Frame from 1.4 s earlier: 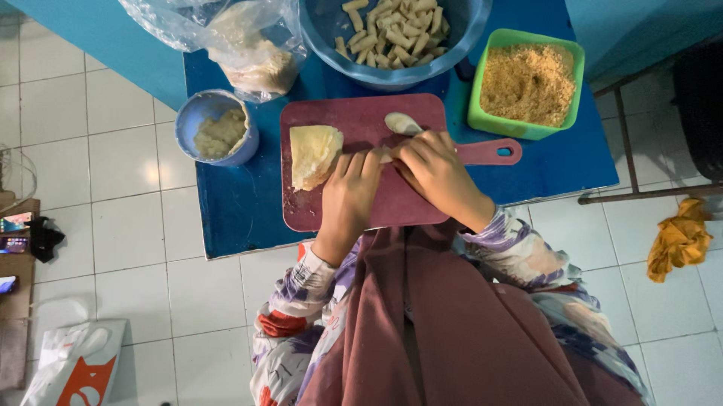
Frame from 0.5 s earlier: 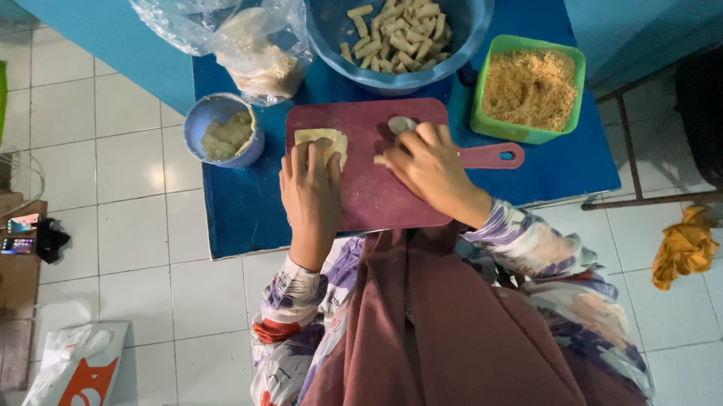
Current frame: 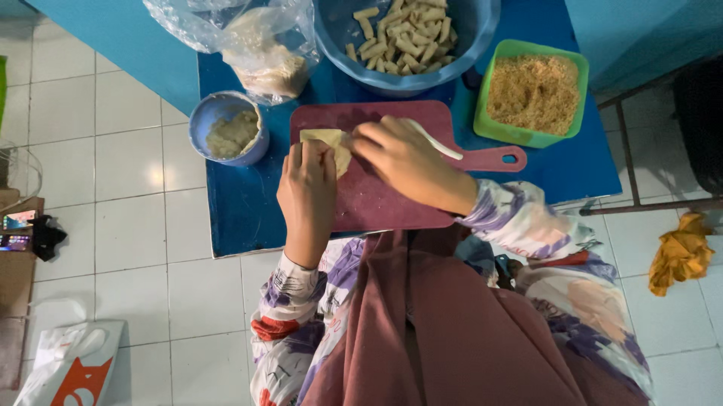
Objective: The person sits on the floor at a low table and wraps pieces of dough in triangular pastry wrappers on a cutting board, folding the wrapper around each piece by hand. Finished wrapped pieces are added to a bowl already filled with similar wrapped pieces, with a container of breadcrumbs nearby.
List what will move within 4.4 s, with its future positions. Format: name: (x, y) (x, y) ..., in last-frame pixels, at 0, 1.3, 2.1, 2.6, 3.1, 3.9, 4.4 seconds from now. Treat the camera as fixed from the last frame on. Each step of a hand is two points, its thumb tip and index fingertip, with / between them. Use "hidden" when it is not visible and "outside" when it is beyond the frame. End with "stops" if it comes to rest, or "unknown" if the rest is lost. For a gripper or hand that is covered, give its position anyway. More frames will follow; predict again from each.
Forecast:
white plastic spoon: (427, 136) (402, 121) (398, 128) (371, 142) (385, 130) (359, 117) (361, 136)
triangular pastry wrapper: (330, 148) (386, 169) (386, 169) (386, 171) (384, 171) (378, 169) (381, 176)
triangular pastry wrapper: hidden (347, 141) (316, 145) (300, 144) stops
left hand: (328, 150)/(322, 150) (362, 176)/(363, 151) (297, 133)/(296, 116) (369, 200)/(375, 172) (367, 200)/(374, 175) (359, 196)/(363, 169) (358, 200)/(366, 171)
right hand: (370, 159)/(343, 140) (420, 141)/(421, 123) (418, 150)/(402, 141) (411, 156)/(382, 149) (421, 138)/(400, 139) (410, 136)/(388, 120) (404, 152)/(386, 144)

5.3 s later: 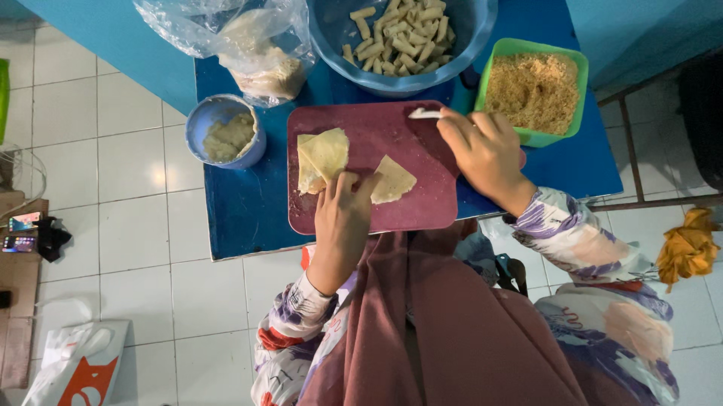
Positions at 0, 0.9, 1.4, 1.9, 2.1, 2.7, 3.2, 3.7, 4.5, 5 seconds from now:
white plastic spoon: (430, 114) (403, 133) stops
triangular pastry wrapper: (391, 180) (385, 179) (385, 179) (376, 176) (377, 175) (380, 173) (390, 172) (387, 171) (385, 181) (385, 180)
left hand: (363, 199)/(376, 172) (365, 190)/(360, 184) (362, 188)/(355, 170) (372, 185)/(353, 167) (376, 188)/(355, 164) (368, 179)/(357, 160) (384, 179)/(373, 162) (388, 186)/(380, 180) (377, 206)/(385, 194) (373, 209)/(380, 196)
right hand: (451, 133)/(445, 122) (518, 116)/(515, 106) (514, 89)/(517, 95) (384, 179)/(381, 169) (385, 188)/(377, 172) (386, 181)/(385, 173) (410, 173)/(413, 162) (396, 180)/(403, 171) (403, 195)/(394, 185) (404, 197)/(391, 187)

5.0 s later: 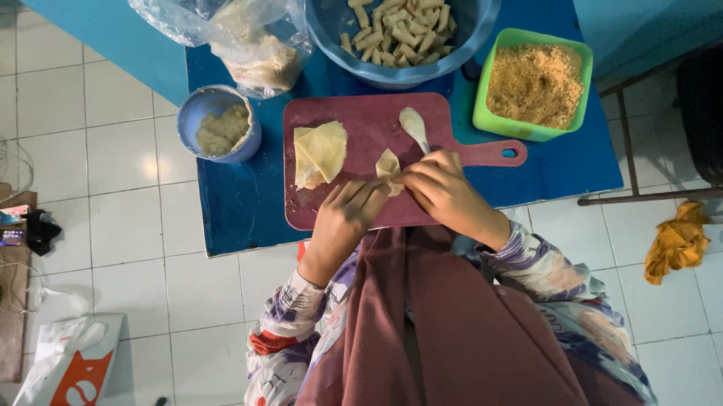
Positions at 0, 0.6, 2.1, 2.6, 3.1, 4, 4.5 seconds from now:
triangular pastry wrapper: (389, 174) (384, 172) (385, 161) (386, 157) (381, 154) hidden hidden
triangular pastry wrapper: (323, 148) (323, 148) (323, 148) (323, 148) (329, 140) (371, 133) (367, 132)
left hand: (376, 203)/(384, 190) (376, 182)/(375, 177) (375, 185)/(381, 155) (375, 180)/(378, 148) (332, 152)/(326, 149) (363, 158)/(354, 126) (389, 167)/(372, 146)
right hand: (408, 190)/(395, 180) (394, 186)/(392, 178) (399, 180)/(394, 164) (404, 174)/(396, 158) (388, 159)/(388, 148) (385, 145)/(379, 134) (392, 143)/(383, 129)

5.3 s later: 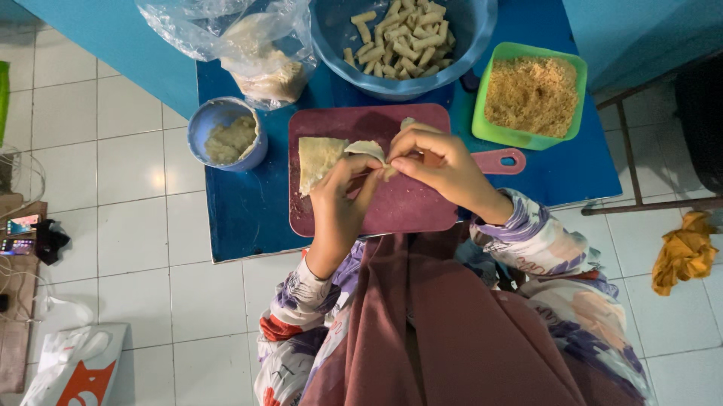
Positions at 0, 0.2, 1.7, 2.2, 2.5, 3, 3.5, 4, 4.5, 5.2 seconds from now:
white plastic spoon: (409, 124) (409, 124) (409, 124) (409, 124) (409, 124) (408, 145) (402, 170) (405, 160) (405, 152) (399, 127)
triangular pastry wrapper: (371, 153) (374, 152) (381, 152) (408, 171) (387, 191) (386, 190) (392, 188) stops
left hand: (379, 173)/(375, 163) (379, 171)/(376, 163) (371, 171)/(369, 167) (313, 148)/(310, 138) (293, 142)/(290, 125) (353, 157)/(341, 134) (384, 214)/(392, 192) (388, 216)/(396, 194) (384, 216)/(393, 195) (370, 209)/(376, 182)
right hand: (397, 166)/(394, 165) (398, 168)/(394, 163) (393, 169)/(398, 157) (412, 162)/(410, 155) (399, 175)/(399, 149) (414, 159)/(426, 149) (425, 176)/(391, 168) (427, 167)/(394, 157) (429, 165)/(405, 153) (494, 122)/(501, 105)

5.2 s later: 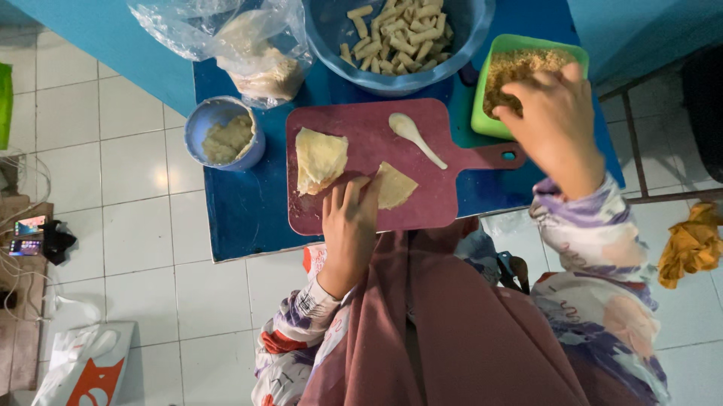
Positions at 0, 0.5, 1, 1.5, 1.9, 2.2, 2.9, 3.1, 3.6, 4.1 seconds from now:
triangular pastry wrapper: (393, 186) (386, 180) (370, 175) (356, 159) (361, 167) (360, 166) (374, 163) stops
left hand: (370, 202)/(376, 174) (366, 189)/(353, 180) (356, 191)/(344, 192) (358, 179)/(335, 160) (359, 182)/(339, 166) (356, 179)/(341, 164) (369, 177)/(366, 169) (367, 180)/(364, 169) (367, 176)/(357, 174) (353, 197)/(362, 180)
right hand: (499, 111)/(506, 92) (510, 80)/(515, 88) (376, 177)/(373, 167) (364, 178)/(356, 165) (372, 176)/(371, 164) (364, 175)/(368, 164) (392, 169)/(397, 156) (381, 176)/(387, 161) (394, 185)/(381, 171) (378, 199)/(377, 177)

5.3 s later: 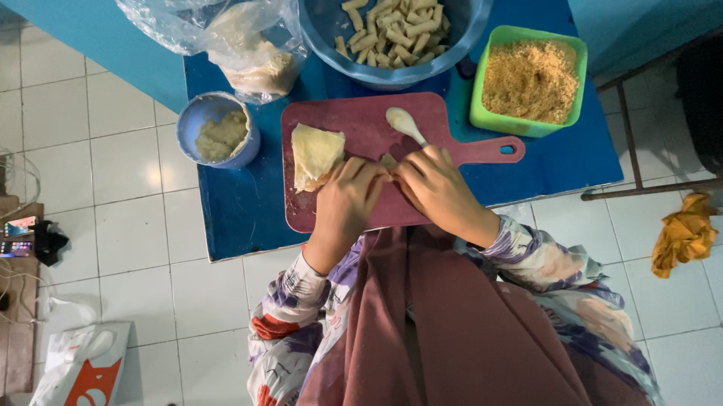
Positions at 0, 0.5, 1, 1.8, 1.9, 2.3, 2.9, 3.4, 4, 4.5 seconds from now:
white plastic spoon: (411, 130) (411, 130) (411, 130) (411, 130) (411, 130) (411, 130) (421, 133) (432, 134) (424, 163) (419, 167)
triangular pastry wrapper: (389, 168) (388, 166) (388, 163) (413, 52) hidden hidden hidden hidden hidden hidden
triangular pastry wrapper: (317, 152) (317, 152) (317, 152) (335, 151) (336, 151) (376, 158) (418, 186) (419, 180) (428, 185) (426, 186)
left hand: (382, 178)/(383, 173) (374, 193)/(385, 163) (377, 184)/(381, 162) (340, 155)/(336, 157) (340, 153)/(335, 156) (365, 165)/(370, 154) (405, 178)/(392, 154) (405, 170)/(402, 162) (419, 213)/(428, 190) (419, 212)/(427, 190)
right hand: (400, 183)/(396, 170) (405, 189)/(394, 172) (408, 177)/(396, 162) (413, 104)/(408, 97) (409, 115)/(411, 105) (380, 182)/(382, 158) (429, 148)/(441, 135) (444, 148)/(451, 139) (447, 175)/(421, 167) (449, 178)/(419, 170)

